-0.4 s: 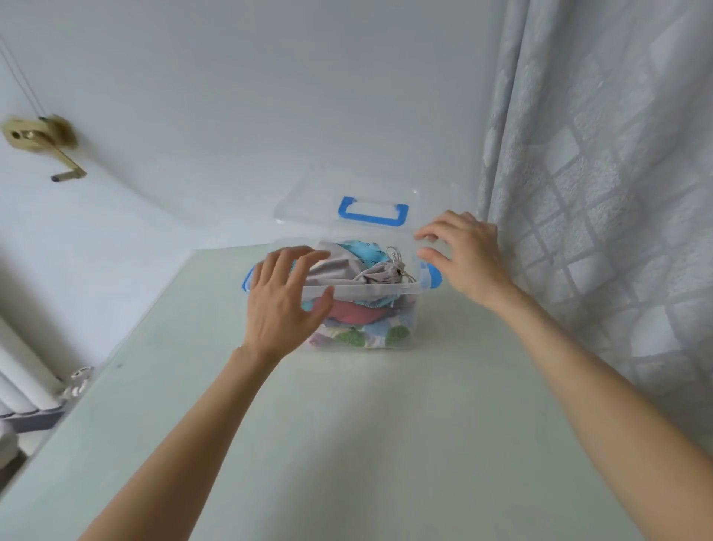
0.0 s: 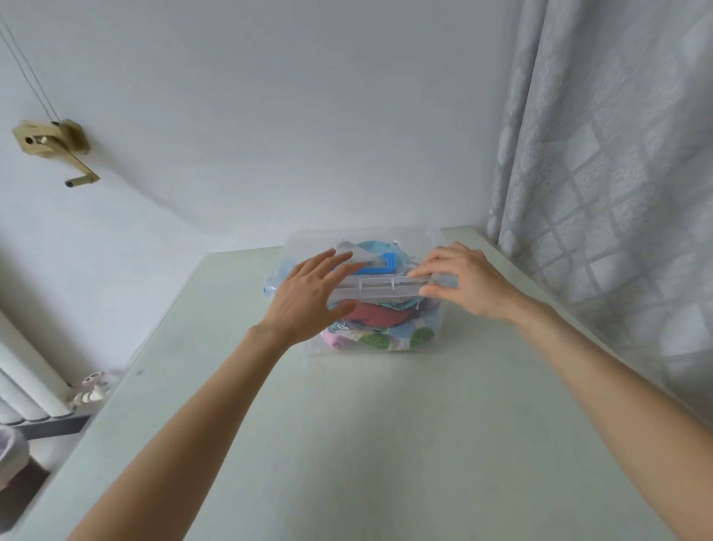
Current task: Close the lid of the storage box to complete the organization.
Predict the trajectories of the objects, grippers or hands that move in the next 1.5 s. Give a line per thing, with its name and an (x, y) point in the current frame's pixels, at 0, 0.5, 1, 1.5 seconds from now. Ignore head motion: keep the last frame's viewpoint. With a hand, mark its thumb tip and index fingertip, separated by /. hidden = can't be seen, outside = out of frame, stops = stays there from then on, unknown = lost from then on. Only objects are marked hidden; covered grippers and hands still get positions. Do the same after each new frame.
left hand: (355, 300)/(361, 258) (366, 299)/(374, 268) (373, 290)/(373, 272) (294, 268)/(266, 241)
right hand: (417, 287)/(408, 272) (429, 262)/(427, 248) (430, 263)/(459, 244) (330, 275)/(333, 250)

